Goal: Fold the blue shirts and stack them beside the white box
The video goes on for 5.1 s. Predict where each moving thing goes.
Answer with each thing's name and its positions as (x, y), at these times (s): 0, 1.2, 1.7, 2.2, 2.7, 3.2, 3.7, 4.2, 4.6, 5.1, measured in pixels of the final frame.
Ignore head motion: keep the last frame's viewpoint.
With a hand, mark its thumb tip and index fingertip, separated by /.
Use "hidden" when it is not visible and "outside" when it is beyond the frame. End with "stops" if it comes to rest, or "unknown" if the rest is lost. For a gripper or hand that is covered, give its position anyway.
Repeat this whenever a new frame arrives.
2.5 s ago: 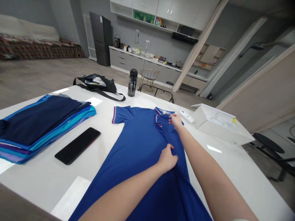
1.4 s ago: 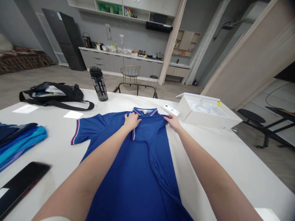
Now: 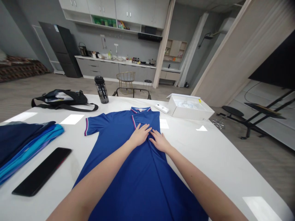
royal blue polo shirt: (135, 157) (125, 154) (125, 152) (126, 151) (126, 152) (126, 152) (127, 154) (132, 159) stops
left hand: (148, 134)/(152, 129) outside/(155, 206) outside outside outside outside outside (147, 151)/(148, 142) (152, 127)/(150, 122) (128, 123)/(125, 118)
right hand: (150, 139)/(149, 132) outside outside outside outside outside outside (151, 142)/(149, 136) (145, 146)/(146, 136) (145, 130)/(146, 125)

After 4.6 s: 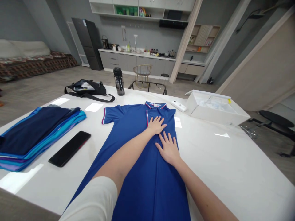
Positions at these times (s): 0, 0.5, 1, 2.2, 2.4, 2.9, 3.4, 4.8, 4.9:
royal blue polo shirt: (141, 153) (141, 153) (142, 144) (137, 131) (138, 132) (147, 138) (153, 141) (151, 144) (151, 145)
left hand: (167, 125)/(164, 119) (142, 117)/(139, 112) (109, 117)/(103, 116) (112, 115)/(118, 112) (114, 113)/(117, 110) (137, 115)/(139, 112) (150, 122)/(153, 121) (154, 127)/(152, 121) (153, 127)/(152, 121)
right hand: (157, 144)/(159, 134) (158, 127)/(159, 122) (111, 112)/(112, 112) (108, 111)/(110, 111) (113, 103)/(115, 104) (142, 103)/(142, 104) (150, 110)/(150, 111) (150, 114)/(150, 113) (150, 114)/(150, 113)

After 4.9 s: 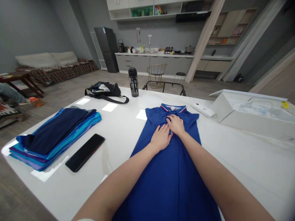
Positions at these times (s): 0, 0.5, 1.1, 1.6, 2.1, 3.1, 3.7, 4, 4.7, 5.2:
royal blue polo shirt: (169, 157) (168, 171) (163, 196) (161, 218) (165, 199) (174, 193) (174, 187) (173, 188) (173, 190) (173, 185)
left hand: (172, 135)/(171, 127) (158, 150)/(160, 137) outside/(109, 202) outside outside outside outside outside outside outside
right hand: (167, 119)/(167, 117) (168, 133)/(170, 126) (109, 180)/(111, 174) (110, 196)/(126, 174) (150, 167)/(152, 151) outside outside outside outside outside

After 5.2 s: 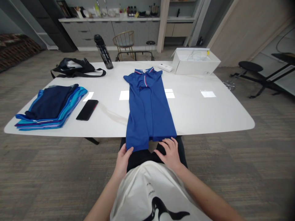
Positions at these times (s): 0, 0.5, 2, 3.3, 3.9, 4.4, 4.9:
royal blue polo shirt: (148, 104) (149, 104) (152, 115) (146, 88) stops
left hand: (133, 147)/(132, 142) (137, 141)/(135, 137) (132, 153)/(132, 152) (135, 68)/(135, 71) (144, 74)/(144, 71) (144, 82)/(144, 79) (141, 91)/(142, 87)
right hand: (159, 148)/(159, 142) (169, 139)/(168, 136) (180, 149)/(179, 148) (154, 68)/(153, 69) (148, 74)/(148, 70) (146, 83)/(146, 80) (148, 90)/(148, 86)

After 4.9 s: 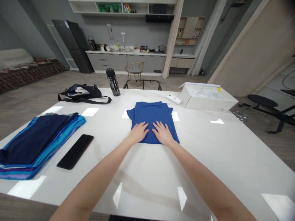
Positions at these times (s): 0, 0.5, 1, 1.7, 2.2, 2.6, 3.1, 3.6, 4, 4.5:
royal blue polo shirt: (152, 122) (153, 123) (154, 123) (153, 123) (153, 123) (153, 123) (153, 123) (152, 123) (153, 121) (169, 122)
left hand: (146, 129)/(147, 123) (134, 139)/(131, 135) (131, 138)/(131, 140) (150, 133)/(150, 126) (152, 127)/(150, 119) (147, 118)/(143, 112) (149, 107)/(147, 104) (141, 105)/(134, 106) (142, 103)/(141, 102) (144, 97)/(140, 95)
right hand: (154, 128)/(155, 122) (173, 138)/(177, 138) (178, 138)/(179, 142) (160, 134)/(159, 127) (158, 130)/(160, 122) (161, 119)/(165, 114) (155, 107)/(158, 104) (161, 106)/(167, 105) (163, 106)/(163, 105) (192, 103)/(189, 103)

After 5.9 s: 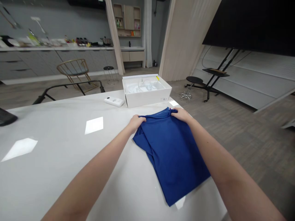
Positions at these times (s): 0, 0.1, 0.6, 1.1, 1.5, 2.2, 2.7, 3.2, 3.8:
royal blue polo shirt: (174, 150) (173, 150) (169, 141) (171, 142) stops
dark navy shirt: hidden hidden hidden hidden hidden hidden outside outside (78, 156)
left hand: (147, 120)/(145, 119) (150, 119)/(147, 118) (149, 110)/(147, 110) (163, 122)/(160, 115) (177, 148)/(173, 133) outside unknown
right hand: (172, 113)/(171, 111) (170, 113)/(170, 111) (169, 106)/(170, 105) (164, 114)/(163, 109) (171, 127)/(170, 119) (142, 188)/(139, 180) outside outside unknown

